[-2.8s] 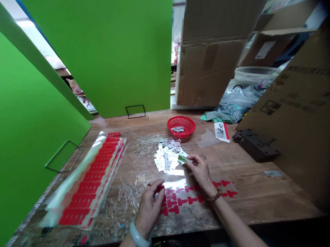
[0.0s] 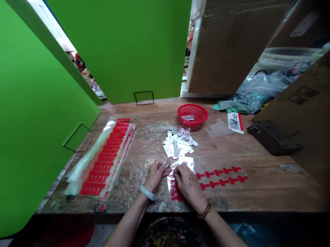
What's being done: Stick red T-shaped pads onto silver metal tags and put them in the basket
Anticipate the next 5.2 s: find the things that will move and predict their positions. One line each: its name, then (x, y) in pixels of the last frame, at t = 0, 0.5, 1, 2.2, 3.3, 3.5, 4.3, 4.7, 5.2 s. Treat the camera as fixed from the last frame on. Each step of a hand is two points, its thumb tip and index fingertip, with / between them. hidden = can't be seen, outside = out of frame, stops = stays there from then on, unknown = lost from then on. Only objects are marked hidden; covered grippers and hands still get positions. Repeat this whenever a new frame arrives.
silver metal tag: (168, 163) (168, 163) (168, 163) (168, 163) (175, 183) stops
red T-shaped pad: hidden hidden hidden (172, 178) (180, 184) stops
left hand: (168, 163)/(166, 166) (169, 162)/(166, 165) (168, 162)/(166, 165) (171, 163)/(168, 165) (180, 187)/(179, 179) stops
right hand: (178, 173)/(176, 177) (177, 175)/(174, 177) (177, 174)/(174, 178) (176, 180)/(178, 181) (184, 183)/(187, 184) (185, 183)/(188, 185) (184, 183)/(187, 185) stops

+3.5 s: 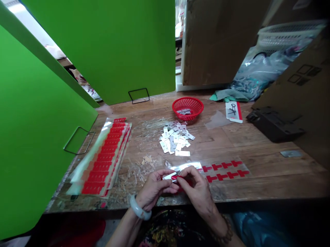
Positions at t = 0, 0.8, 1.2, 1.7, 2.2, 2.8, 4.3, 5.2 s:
left hand: (175, 181)/(175, 173) (176, 181)/(175, 173) (175, 182)/(175, 173) (176, 182)/(175, 173) (176, 177)/(174, 173) (172, 172)/(174, 172) (166, 169)/(168, 164) (168, 179)/(168, 170)
right hand: (179, 177)/(182, 179) (179, 177)/(181, 178) (179, 177)/(181, 177) (178, 176)/(180, 178) (176, 177)/(178, 179) (176, 176)/(178, 178) (174, 191)/(168, 197) (174, 175)/(176, 178)

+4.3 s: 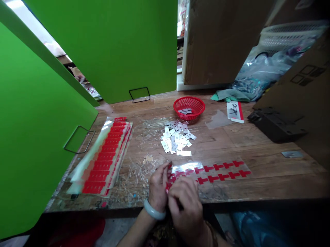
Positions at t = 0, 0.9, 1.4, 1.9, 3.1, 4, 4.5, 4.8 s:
left hand: (167, 169)/(170, 164) (170, 179)/(170, 170) (171, 179)/(171, 170) (171, 177)/(172, 171) (171, 174)/(171, 169) (171, 173)/(169, 169) stops
right hand: (176, 191)/(170, 198) (176, 175)/(178, 178) (177, 176)/(178, 179) (177, 176)/(178, 179) (174, 176)/(175, 180) (177, 171)/(176, 174) stops

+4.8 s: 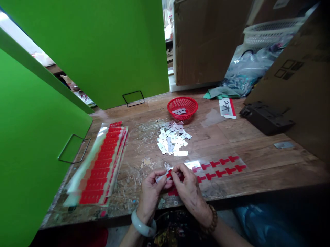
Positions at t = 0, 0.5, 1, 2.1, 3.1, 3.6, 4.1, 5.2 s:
silver metal tag: (163, 178) (162, 180) (161, 186) (164, 176) hidden hidden hidden hidden
red T-shaped pad: (169, 174) (169, 176) (170, 183) (165, 176) hidden hidden hidden hidden
left hand: (168, 175)/(166, 172) (167, 178)/(165, 174) (168, 184)/(166, 180) (161, 173)/(163, 169) (171, 190)/(169, 169) stops
right hand: (174, 172)/(174, 176) (173, 175)/(173, 177) (174, 174)/(175, 176) (167, 175)/(170, 173) (183, 171)/(180, 172) (183, 177)/(179, 177) (183, 177)/(178, 172) (183, 175)/(179, 177)

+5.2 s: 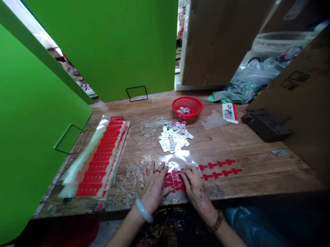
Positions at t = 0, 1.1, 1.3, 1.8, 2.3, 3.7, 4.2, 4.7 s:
red T-shaped pad: hidden (176, 183) (189, 170) (192, 170) (193, 171) (178, 178) stops
left hand: (170, 188)/(169, 167) (175, 190)/(173, 168) (173, 175)/(171, 163) (177, 141)/(173, 134) (176, 138)/(174, 132) (177, 185)/(179, 174) (180, 184)/(181, 173) (181, 183)/(182, 173)
right hand: (184, 174)/(180, 176) (183, 182)/(183, 185) (192, 172)/(195, 173) (197, 172)/(200, 173) (198, 173)/(201, 175) (182, 176)/(184, 179) (183, 177)/(185, 180) (183, 177)/(184, 181)

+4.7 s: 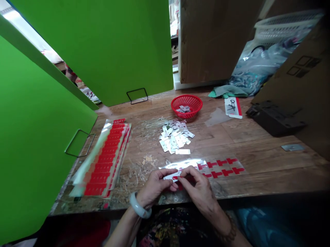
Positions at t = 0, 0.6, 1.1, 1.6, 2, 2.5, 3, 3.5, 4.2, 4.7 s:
silver metal tag: (172, 176) (174, 175) (175, 174) (177, 172) (174, 175) (173, 174) stops
red T-shaped pad: (175, 178) (184, 171) (182, 164) (183, 162) (182, 163) (185, 165) (176, 174) stops
left hand: (178, 182)/(180, 172) (175, 180)/(177, 170) (174, 178)/(175, 170) (177, 178)/(174, 171) (176, 177)/(173, 170) (173, 174)/(173, 171) (174, 177)/(175, 169) (175, 176)/(176, 169) (177, 175)/(177, 169) (176, 173)/(176, 169)
right hand: (181, 177)/(182, 181) (187, 169)/(191, 171) (183, 167)/(186, 165) (183, 167)/(187, 164) (182, 168)/(187, 164) (189, 165)/(192, 165) (181, 172)/(184, 175) (180, 173)/(183, 176) stops

